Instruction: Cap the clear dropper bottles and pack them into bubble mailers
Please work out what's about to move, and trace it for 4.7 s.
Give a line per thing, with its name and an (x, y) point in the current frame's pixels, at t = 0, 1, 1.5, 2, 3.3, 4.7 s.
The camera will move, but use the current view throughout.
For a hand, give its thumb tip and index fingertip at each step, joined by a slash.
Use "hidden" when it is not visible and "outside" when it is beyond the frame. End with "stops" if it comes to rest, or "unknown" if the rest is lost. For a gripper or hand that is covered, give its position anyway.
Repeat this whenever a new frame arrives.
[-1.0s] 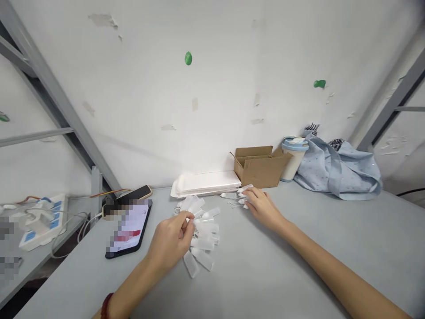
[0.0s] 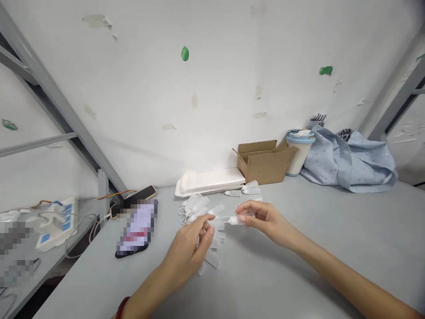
clear dropper bottle: (239, 219) (237, 227) (237, 231) (235, 236) (209, 206) hidden
clear dropper bottle: (233, 193) (233, 193) (233, 193) (233, 193) (233, 193) (236, 206)
left hand: (211, 228)/(216, 220) (218, 236)/(222, 249) (219, 240)/(224, 250) (221, 244)/(222, 262) (192, 213)/(194, 216) (211, 231)/(215, 227)
right hand: (240, 216)/(237, 216) (238, 224)/(234, 226) (237, 227)/(234, 230) (237, 232)/(234, 236) (244, 202)/(241, 192) (243, 204)/(245, 205)

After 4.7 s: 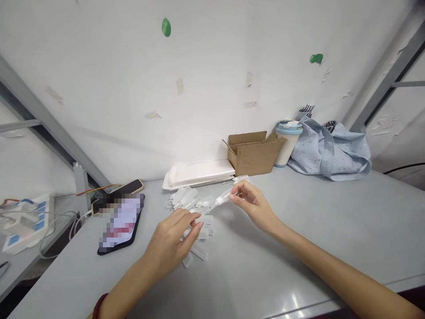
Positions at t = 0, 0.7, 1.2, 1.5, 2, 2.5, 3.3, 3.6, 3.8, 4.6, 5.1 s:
clear dropper bottle: (224, 198) (215, 215) (217, 215) (216, 218) (219, 223) (220, 226) (219, 224) (220, 220) (221, 217) (220, 222) (220, 221)
left hand: (198, 223)/(203, 219) (209, 233)/(210, 236) (207, 231)/(210, 234) (207, 233)/(208, 240) (209, 236)/(209, 245) (209, 233)/(208, 245) (201, 229)/(208, 233) (204, 230)/(208, 229) (202, 227)/(205, 225) (201, 230)/(208, 237) (201, 229)/(205, 235)
right hand: (231, 195)/(233, 196) (225, 211)/(228, 213) (225, 212)/(228, 214) (224, 214)/(227, 217) (223, 220)/(220, 219) (223, 225)/(219, 223) (223, 227)/(218, 222) (224, 221)/(219, 217) (225, 215)/(220, 213) (224, 221)/(220, 223) (222, 226)/(217, 219)

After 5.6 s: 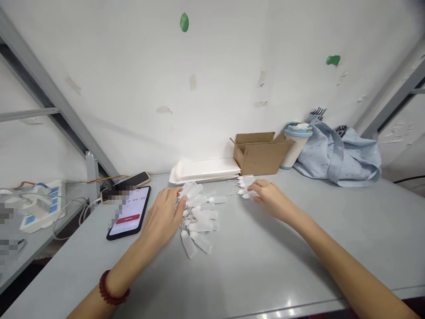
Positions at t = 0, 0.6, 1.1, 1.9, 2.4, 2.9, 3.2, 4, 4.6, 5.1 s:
clear dropper bottle: (251, 195) (244, 198) (234, 206) (232, 209) (228, 216) (227, 217) (228, 217) (226, 220) (219, 216) (224, 216)
left hand: (184, 197)/(184, 195) (197, 206)/(199, 201) (204, 213)/(209, 217) (204, 209)/(206, 222) (208, 215)/(213, 220) (209, 215)/(213, 223) (209, 215)/(214, 222) (209, 220)/(212, 230) (206, 211)/(208, 221) (205, 211)/(205, 222)
right hand: (253, 197)/(246, 193) (245, 201)/(241, 202) (238, 206)/(228, 210) (236, 207)/(226, 209) (232, 214)/(222, 215) (231, 215)/(221, 216) (232, 214)/(221, 216) (231, 218)/(220, 220) (229, 215)/(218, 213) (229, 215)/(219, 212)

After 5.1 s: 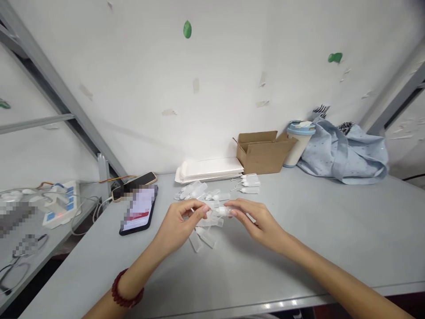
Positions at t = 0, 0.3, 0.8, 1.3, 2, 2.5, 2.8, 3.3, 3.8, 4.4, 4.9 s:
clear dropper bottle: (227, 211) (227, 216) (227, 219) (221, 207) (195, 190) hidden hidden hidden hidden hidden hidden
clear dropper bottle: (250, 190) (250, 190) (250, 190) (250, 190) (249, 189) (242, 196) (236, 207) (235, 208) (233, 213) (230, 218) (230, 225)
left hand: (210, 207)/(210, 218) (212, 214)/(213, 223) (215, 218)/(214, 229) (205, 205)/(205, 214) (182, 189)/(177, 195) (202, 203)/(200, 205) (208, 208)/(210, 199) (210, 212)/(210, 221) (213, 216)/(214, 227) (214, 221)/(216, 234) (218, 230)/(217, 245)
right hand: (232, 211)/(223, 208) (232, 213)/(223, 213) (232, 216)/(223, 219) (243, 201)/(236, 211) (252, 193)/(247, 191) (240, 196)/(239, 198) (237, 203)/(234, 212) (237, 202)/(234, 212) (234, 206)/(231, 216) (232, 210)/(229, 222) (231, 218)/(225, 227)

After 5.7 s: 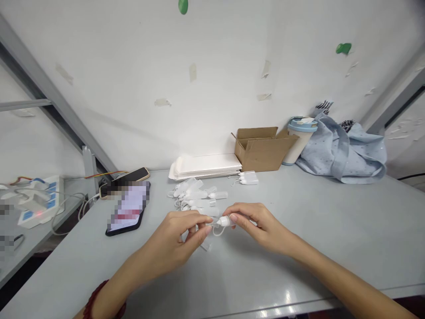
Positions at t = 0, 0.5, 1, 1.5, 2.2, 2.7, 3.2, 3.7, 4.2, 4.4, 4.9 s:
clear dropper bottle: (228, 221) (227, 226) (198, 187) (193, 188) (193, 188) hidden hidden hidden hidden hidden hidden
clear dropper bottle: (250, 182) (250, 182) (250, 182) (248, 180) (250, 186) (238, 211) (235, 219) (231, 225) stops
left hand: (210, 229)/(216, 229) (212, 231)/(215, 243) (185, 194)/(185, 201) (181, 190)/(181, 191) (183, 191)/(184, 190) (207, 211)/(210, 202) (211, 214)/(214, 222) (211, 212)/(211, 228) (211, 212)/(210, 230) (212, 212)/(213, 225) (212, 214)/(214, 225)
right hand: (231, 215)/(223, 223) (230, 221)/(220, 228) (238, 202)/(232, 191) (249, 188)/(242, 184) (248, 187)/(245, 187) (233, 210)/(231, 210) (229, 222)/(225, 218) (224, 229)/(223, 225) (225, 227)/(223, 224) stops

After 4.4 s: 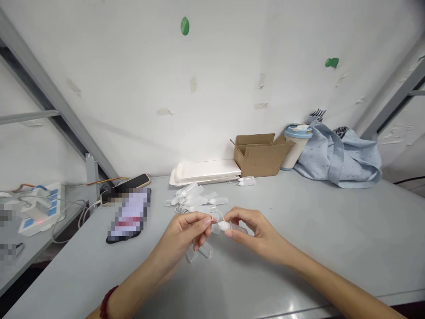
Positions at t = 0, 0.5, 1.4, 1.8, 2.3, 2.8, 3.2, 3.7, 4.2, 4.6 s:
clear dropper bottle: (232, 228) (233, 228) (232, 232) (232, 232) (232, 230) (232, 232) (231, 232) (197, 202) (195, 196) (195, 195)
left hand: (212, 218)/(213, 231) (212, 220)/(215, 231) (214, 227)/(216, 241) (215, 228)/(216, 244) (208, 218)/(207, 238) (214, 227)/(215, 239) (215, 226)/(214, 239) (190, 204)/(183, 219) (184, 202)/(178, 217) (187, 203)/(184, 217)
right hand: (227, 232)/(224, 229) (227, 231)/(224, 230) (227, 235)/(221, 231) (227, 236)/(221, 231) (227, 234)/(221, 228) (227, 236)/(221, 231) (226, 236)/(221, 230) (247, 190)/(242, 184) (249, 191)/(243, 183) (251, 190)/(247, 187)

